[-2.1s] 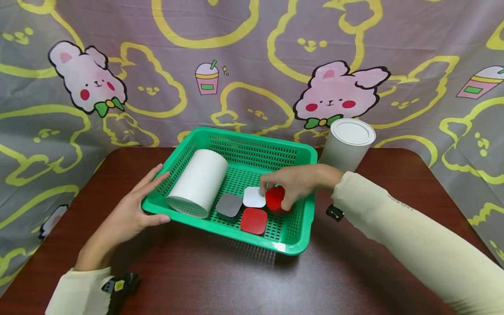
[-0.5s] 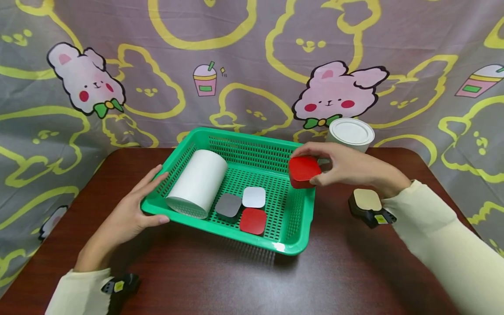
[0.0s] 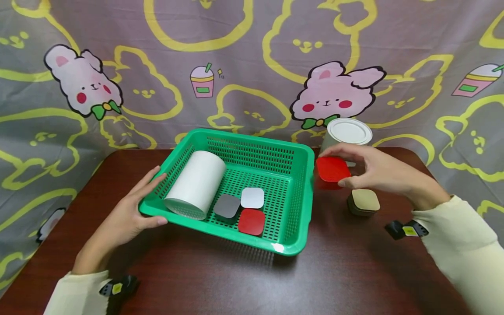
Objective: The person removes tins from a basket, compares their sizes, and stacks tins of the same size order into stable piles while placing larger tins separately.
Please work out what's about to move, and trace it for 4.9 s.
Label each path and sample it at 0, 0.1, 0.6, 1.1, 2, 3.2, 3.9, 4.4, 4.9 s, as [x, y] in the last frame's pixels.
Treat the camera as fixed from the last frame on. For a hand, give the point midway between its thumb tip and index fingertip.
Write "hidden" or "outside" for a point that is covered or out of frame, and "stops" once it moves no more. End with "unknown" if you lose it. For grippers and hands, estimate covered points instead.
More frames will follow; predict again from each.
red square tin: [332, 171] [339, 173] [367, 183] [375, 192] [373, 195] stops
right hand: [329, 171] [335, 171] [362, 178] [371, 186] [371, 189] [371, 190] [376, 185] [373, 180] [356, 175]

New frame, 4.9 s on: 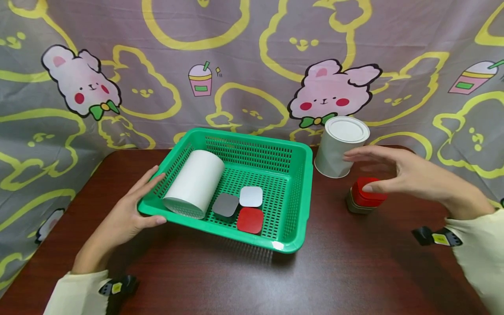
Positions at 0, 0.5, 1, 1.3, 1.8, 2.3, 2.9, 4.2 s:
right hand: [353, 172] [318, 169] [292, 167] [277, 164] [248, 162] [236, 171] [242, 186] [243, 193]

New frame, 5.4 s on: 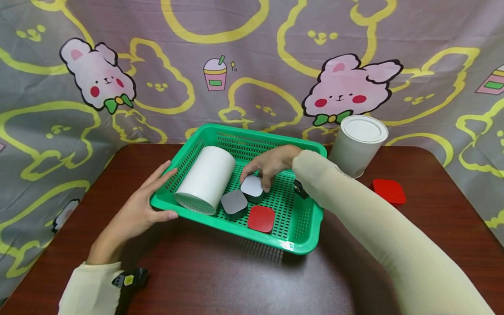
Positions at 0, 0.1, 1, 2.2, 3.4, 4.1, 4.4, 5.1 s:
silver square tin: [253, 188] [252, 188] [248, 181] [273, 152] [376, 156] [404, 175] [406, 178] [408, 180]
right hand: [253, 190] [253, 190] [248, 182] [270, 153] [366, 155] [394, 174] [396, 177] [397, 179]

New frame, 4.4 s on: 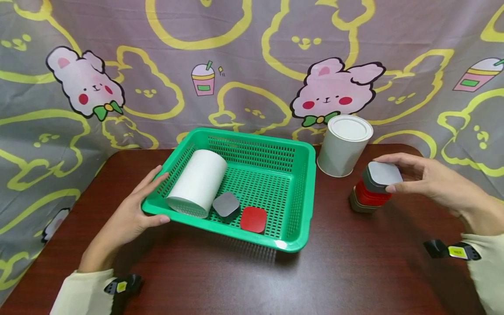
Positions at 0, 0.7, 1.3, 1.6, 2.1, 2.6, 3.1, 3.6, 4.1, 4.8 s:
right hand: [381, 175] [382, 177] [381, 177] [382, 176] [387, 171] [385, 159] [346, 150] [293, 149] [257, 154] [224, 160]

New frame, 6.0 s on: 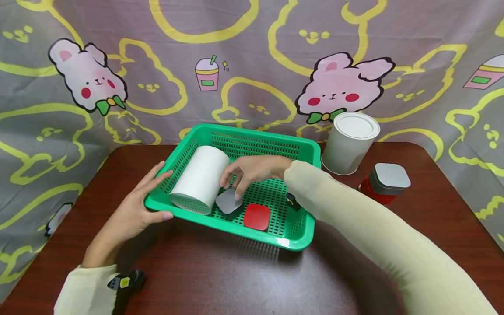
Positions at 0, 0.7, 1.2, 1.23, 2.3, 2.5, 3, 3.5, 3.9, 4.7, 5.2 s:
dark grey square tin: [229, 203] [229, 203] [228, 201] [228, 201] [231, 180] [234, 171] [256, 159] [298, 152] [345, 158] [401, 167] [404, 168]
right hand: [228, 193] [229, 205] [229, 202] [229, 201] [228, 179] [230, 171] [252, 156] [294, 147] [341, 152] [397, 162] [400, 163]

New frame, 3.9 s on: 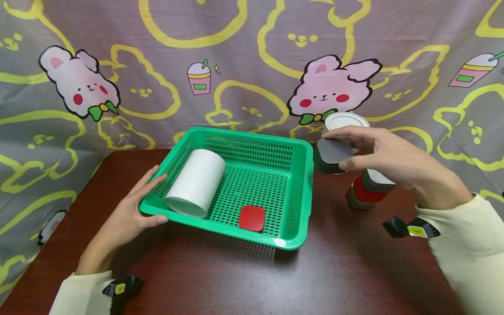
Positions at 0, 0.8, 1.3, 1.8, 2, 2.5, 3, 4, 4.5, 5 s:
dark grey square tin: [333, 156] [387, 163] [390, 164] [390, 164] [391, 164] [391, 164] [387, 161] stops
right hand: [331, 151] [386, 160] [389, 161] [389, 160] [390, 161] [390, 158] [394, 151] [345, 151] [291, 170] [264, 185]

